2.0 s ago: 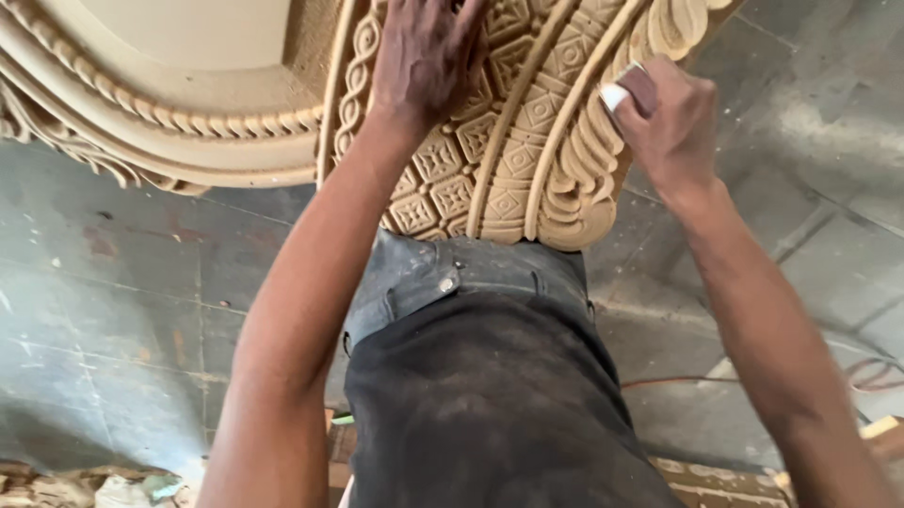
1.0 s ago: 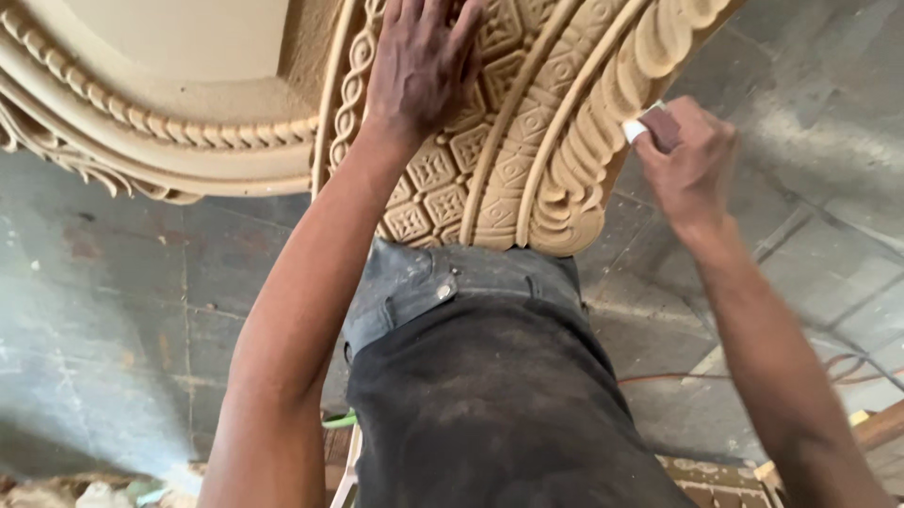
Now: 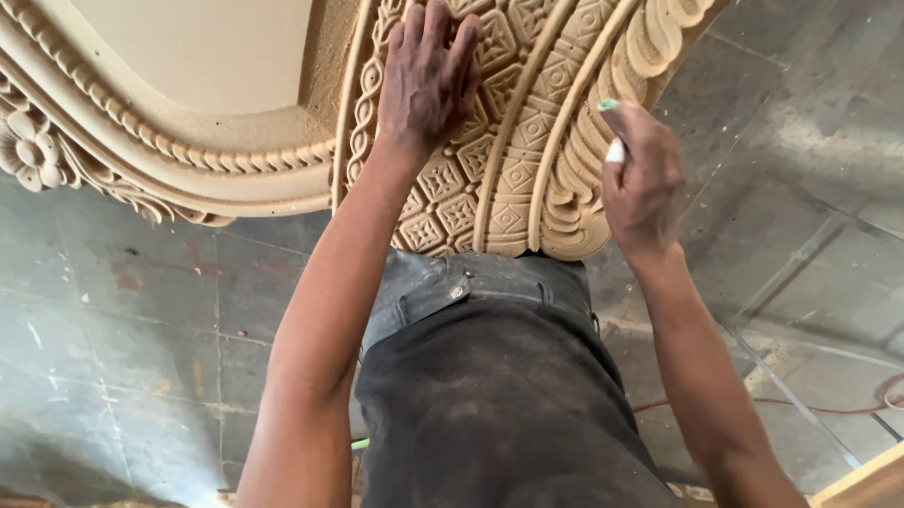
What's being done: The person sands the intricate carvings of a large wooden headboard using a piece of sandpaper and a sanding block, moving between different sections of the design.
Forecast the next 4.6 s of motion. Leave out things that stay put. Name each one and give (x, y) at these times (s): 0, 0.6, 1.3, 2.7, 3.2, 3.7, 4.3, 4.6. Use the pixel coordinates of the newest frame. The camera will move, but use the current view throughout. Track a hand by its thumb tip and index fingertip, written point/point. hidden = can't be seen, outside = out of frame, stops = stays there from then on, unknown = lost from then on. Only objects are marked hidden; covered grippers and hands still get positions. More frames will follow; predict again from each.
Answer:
folded brown sandpaper piece: (614, 116) (593, 108) (597, 93) (630, 117) (638, 124) (628, 133) (588, 109) (581, 99)
left hand: (470, 57)/(469, 23) (473, 52)/(473, 23) (471, 46)/(472, 19) (491, 58)/(492, 8) (488, 60)/(490, 22) (491, 56)/(490, 13) (469, 63)/(474, 24) (461, 56)/(462, 28)
right hand: (619, 139)/(619, 114) (601, 127)/(604, 97) (613, 97)/(609, 78) (648, 116)/(639, 98) (651, 125)/(646, 116) (652, 140)/(648, 122) (608, 122)/(604, 105) (589, 103)/(585, 88)

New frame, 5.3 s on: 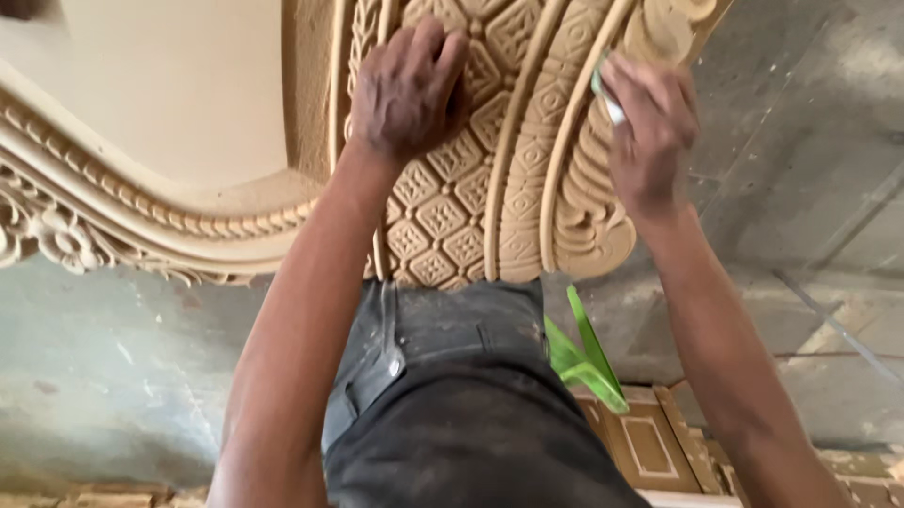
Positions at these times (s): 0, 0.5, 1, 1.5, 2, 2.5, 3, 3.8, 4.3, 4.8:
folded brown sandpaper piece: (602, 80) (610, 101) (624, 119) (602, 97) (619, 90) (661, 112) (632, 64) (616, 26) (623, 32) (639, 84)
left hand: (451, 66)/(448, 54) (447, 57)/(445, 50) (449, 58)/(443, 53) (447, 58)/(444, 49) (442, 63)/(439, 51) (442, 59)/(439, 52) (446, 57)/(441, 54) (452, 58)/(444, 52) (446, 55)/(445, 28) (451, 50)/(445, 45)
right hand: (632, 116)/(619, 85) (636, 122)/(618, 85) (632, 107)/(627, 93) (622, 96)/(605, 73) (650, 96)/(630, 83) (690, 114)/(672, 89) (644, 61)/(638, 57) (638, 32)/(617, 17) (637, 71)/(629, 45) (669, 87)/(652, 83)

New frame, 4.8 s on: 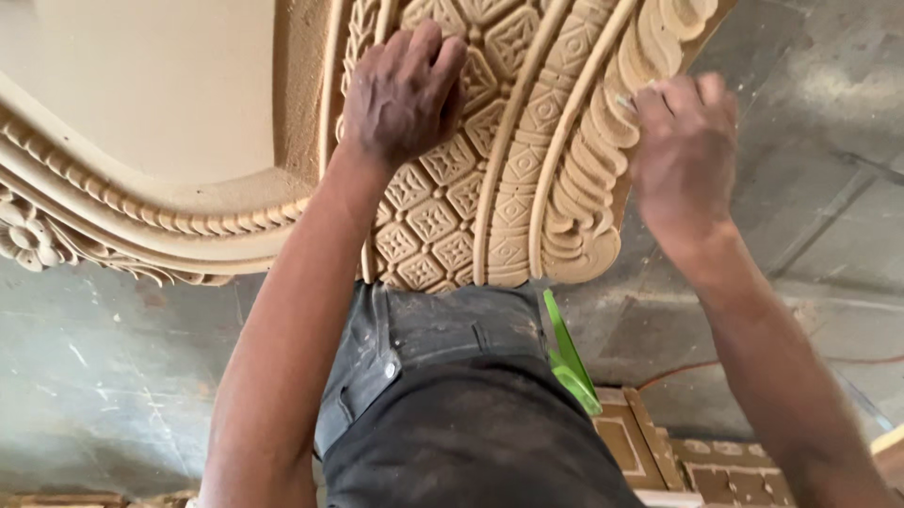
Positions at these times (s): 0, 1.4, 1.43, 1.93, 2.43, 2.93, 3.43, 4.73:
folded brown sandpaper piece: (633, 103) (649, 92) (657, 69) (606, 93) (644, 56) (636, 47) hidden (642, 45)
left hand: (451, 63)/(446, 58) (432, 67)/(426, 59) (431, 69)/(427, 60) (431, 71)/(425, 66) (433, 69)/(423, 68) (430, 69)/(424, 66) (434, 66)/(427, 64) (429, 47)/(423, 49)
right hand: (661, 107)/(645, 102) (670, 110)/(654, 84) (674, 104)/(656, 75) (636, 91)/(622, 72) (652, 54)/(650, 42) (645, 30)/(630, 30) unknown

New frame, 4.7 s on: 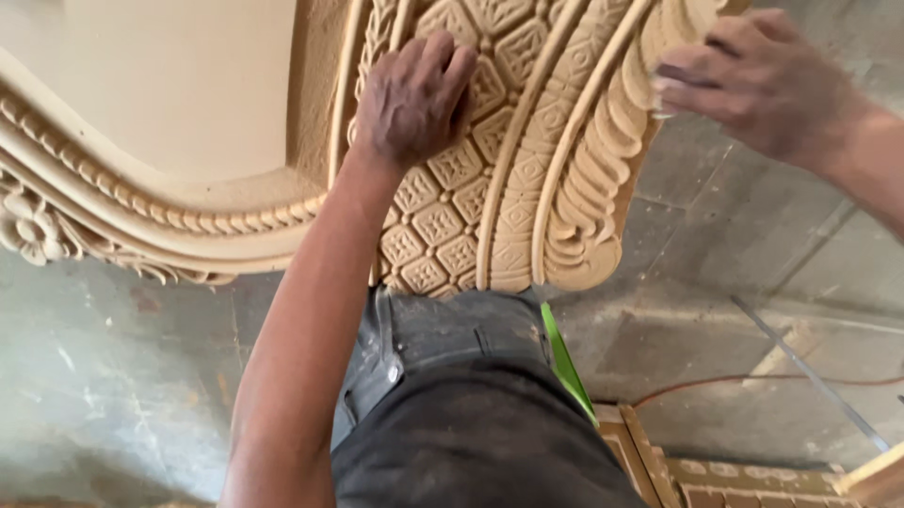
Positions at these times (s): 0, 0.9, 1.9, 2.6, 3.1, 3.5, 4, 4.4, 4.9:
folded brown sandpaper piece: (667, 82) (665, 85) (656, 79) (665, 57) (703, 32) (669, 22) (648, 23) (661, 10) (679, 60)
left hand: (461, 70)/(455, 72) (459, 81)/(457, 79) (464, 84)/(458, 79) (461, 84)/(454, 82) (457, 84)/(449, 82) (457, 84)/(450, 78) (455, 91)/(448, 86) (455, 88)/(447, 85) (454, 77)/(450, 64)
right hand: (705, 77)/(674, 80) (682, 72)/(678, 49) (685, 70)/(674, 39) (682, 60)/(673, 35) (720, 52)/(695, 30) (712, 40)/(685, 35) (669, 33)/(658, 19) (701, 22)/outside (695, 56)/(683, 42)

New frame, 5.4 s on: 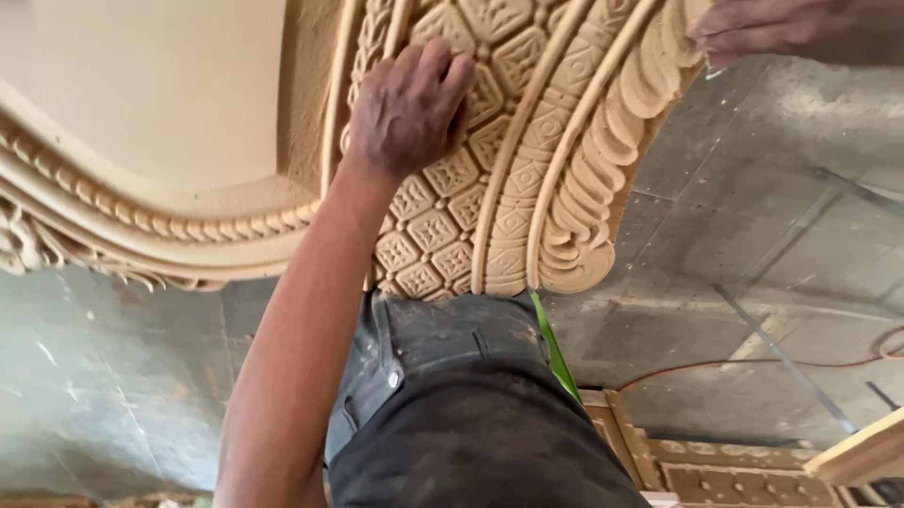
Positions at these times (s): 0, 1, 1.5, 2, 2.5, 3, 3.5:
left hand: (462, 84)/(454, 74) (480, 118)/(478, 86) (468, 121)/(480, 75) (474, 117)/(486, 74) (466, 117)/(478, 73) stops

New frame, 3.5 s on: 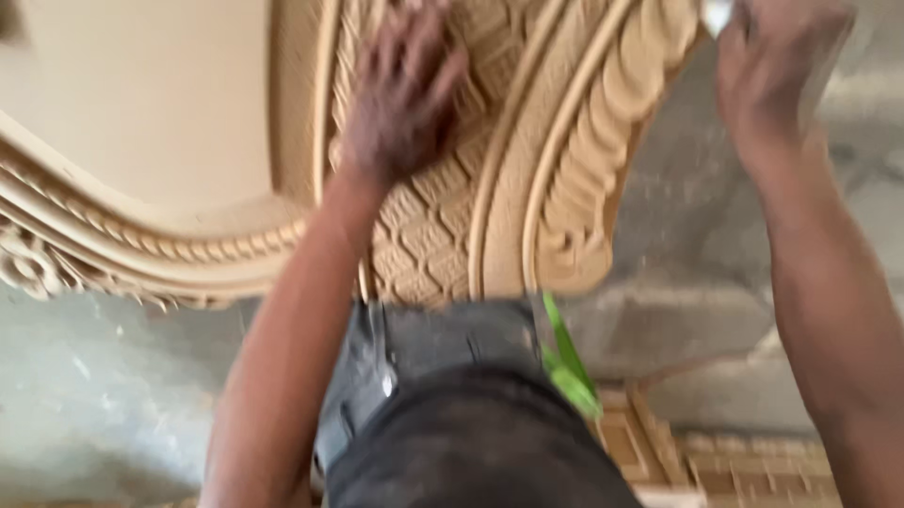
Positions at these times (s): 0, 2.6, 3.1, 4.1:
left hand: (459, 107)/(459, 54) (458, 83)/(470, 41) (453, 79)/(471, 30) (464, 83)/(478, 25)
right hand: (751, 9)/(757, 17) (764, 40)/(752, 41) (564, 269)/(568, 248) (589, 64)/(600, 27)

